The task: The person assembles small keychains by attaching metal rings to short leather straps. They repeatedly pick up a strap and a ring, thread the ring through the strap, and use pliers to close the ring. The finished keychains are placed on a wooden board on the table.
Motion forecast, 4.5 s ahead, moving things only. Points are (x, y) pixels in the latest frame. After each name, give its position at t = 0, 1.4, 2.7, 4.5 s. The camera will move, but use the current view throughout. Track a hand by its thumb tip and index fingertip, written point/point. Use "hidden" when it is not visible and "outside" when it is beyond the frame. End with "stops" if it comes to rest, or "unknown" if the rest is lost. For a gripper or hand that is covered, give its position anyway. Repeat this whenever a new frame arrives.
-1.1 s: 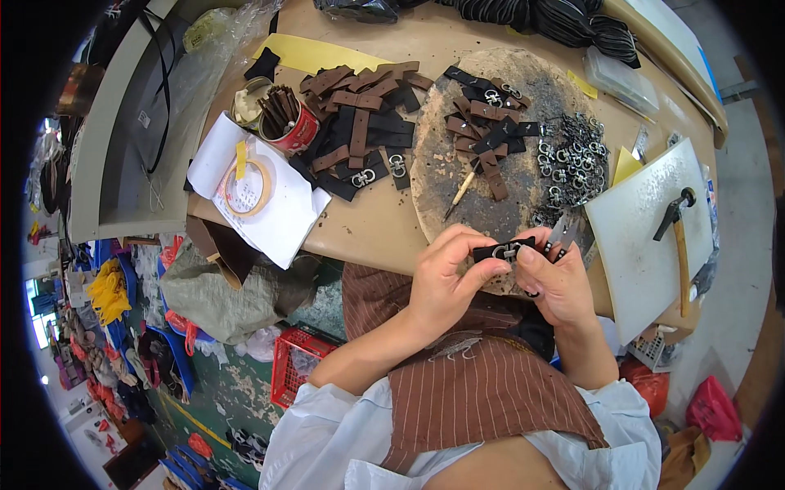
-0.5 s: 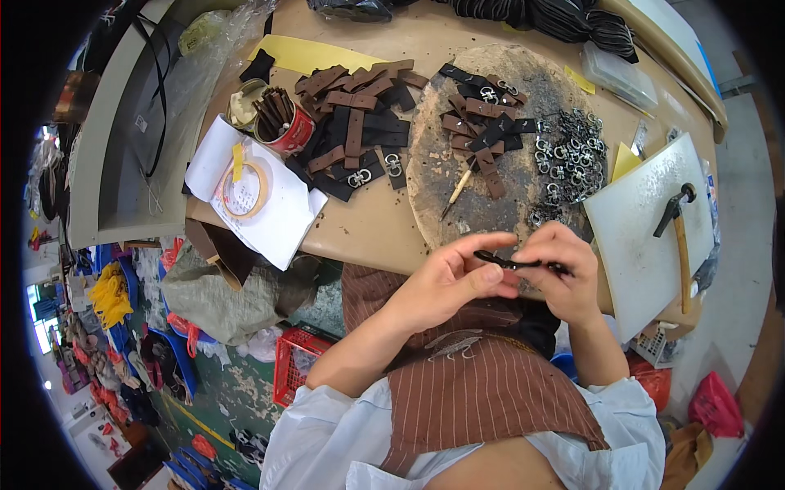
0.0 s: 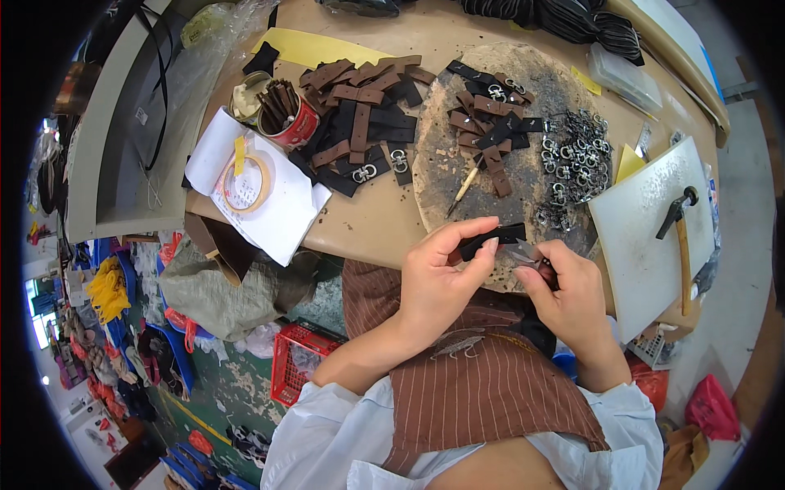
black leather strap with silver ring buckle: (494, 239) (505, 254) (494, 256) (510, 234)
small metal pliers: (537, 263) (533, 269) (534, 282) (532, 273)
left hand: (492, 247)/(490, 223) (502, 263)/(502, 242) (489, 257)/(493, 237) (483, 244)/(499, 212)
right hand: (522, 272)/(535, 260) (540, 263)/(543, 302) (537, 264)/(550, 303) (534, 273)/(532, 279)

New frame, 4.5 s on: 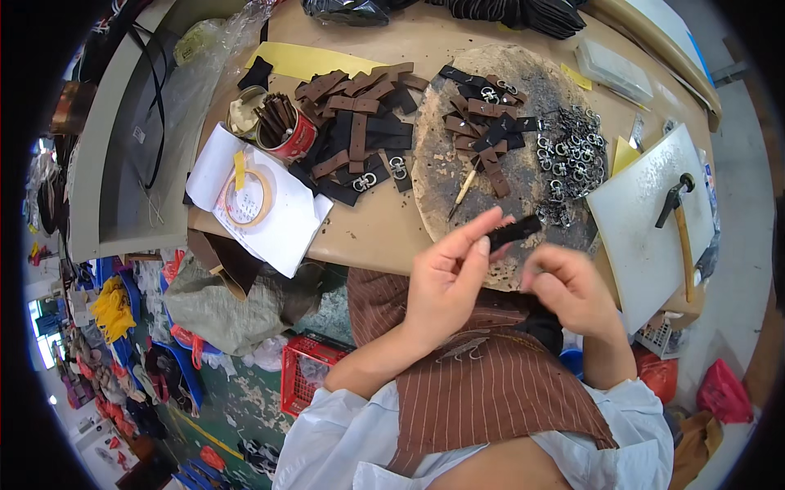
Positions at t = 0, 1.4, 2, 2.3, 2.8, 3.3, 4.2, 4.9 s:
black leather strap with silver ring buckle: (512, 233) (517, 248) (513, 262) (513, 261) (526, 237) (529, 216) (511, 137) (511, 137)
small metal pliers: (535, 269) (549, 250) (563, 259) (560, 243) (579, 236) (578, 227) (585, 232) (594, 234)
left hand: (485, 244)/(499, 212) (499, 260)/(507, 243) (499, 269)/(509, 249) (505, 275)/(509, 247) (523, 246)/(526, 229) (521, 221)/(522, 207) (541, 192)/(552, 169) (538, 166)/(543, 153)
right hand: (537, 269)/(535, 276) (525, 252)/(530, 253) (536, 256)/(527, 233) (545, 246)/(532, 247) (551, 241)/(547, 243) (557, 225)/(551, 214) (566, 225)/(557, 217) (571, 232)/(562, 225)

